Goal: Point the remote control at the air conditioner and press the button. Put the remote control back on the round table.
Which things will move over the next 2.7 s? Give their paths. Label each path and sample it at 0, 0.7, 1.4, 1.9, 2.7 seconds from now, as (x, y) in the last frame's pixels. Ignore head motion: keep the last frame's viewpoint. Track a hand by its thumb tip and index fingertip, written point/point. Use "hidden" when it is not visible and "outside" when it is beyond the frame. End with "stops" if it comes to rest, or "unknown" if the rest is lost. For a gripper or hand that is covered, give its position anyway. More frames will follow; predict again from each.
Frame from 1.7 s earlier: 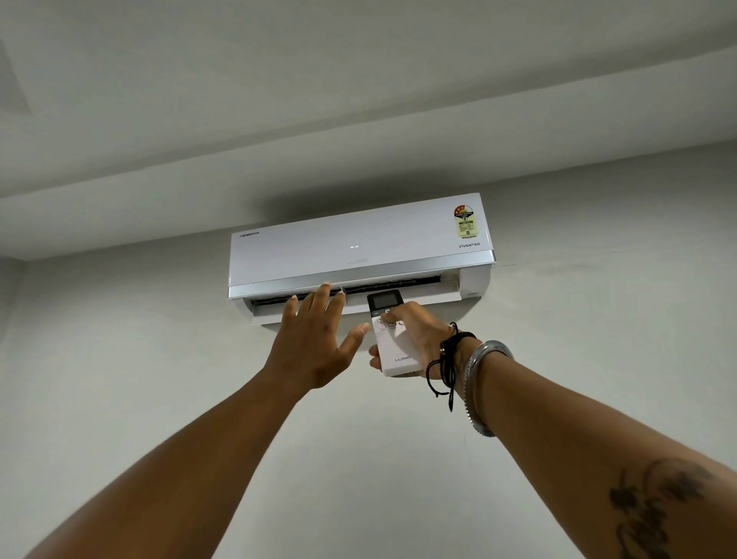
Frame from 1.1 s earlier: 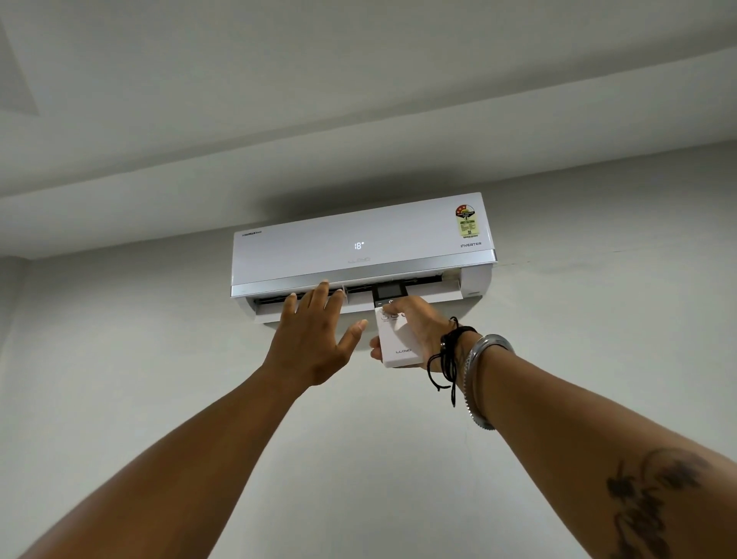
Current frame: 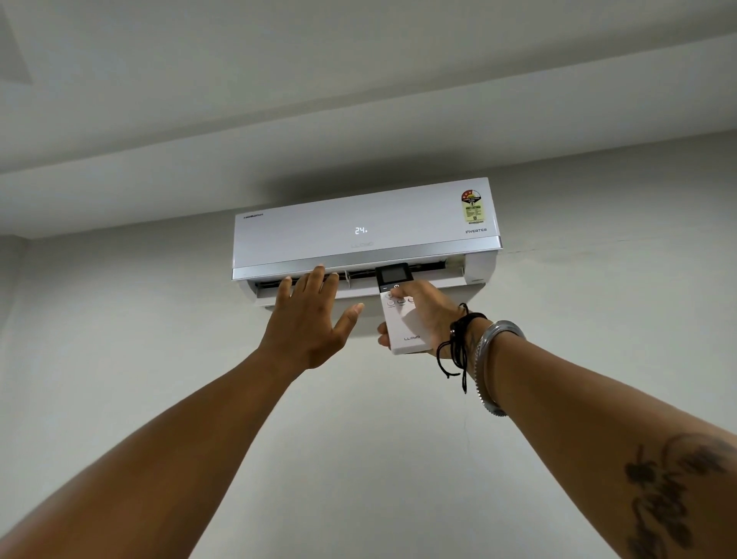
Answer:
white and black remote control: (402, 309) (401, 308) (406, 317) (412, 413) hidden
left hand: (356, 305)/(334, 279) (357, 306)/(336, 279) (359, 309)/(337, 283) (375, 412)/(351, 381) unknown
right hand: (390, 299)/(388, 313) (402, 291)/(387, 314) (405, 293)/(392, 322) (383, 410)/(415, 403) unknown

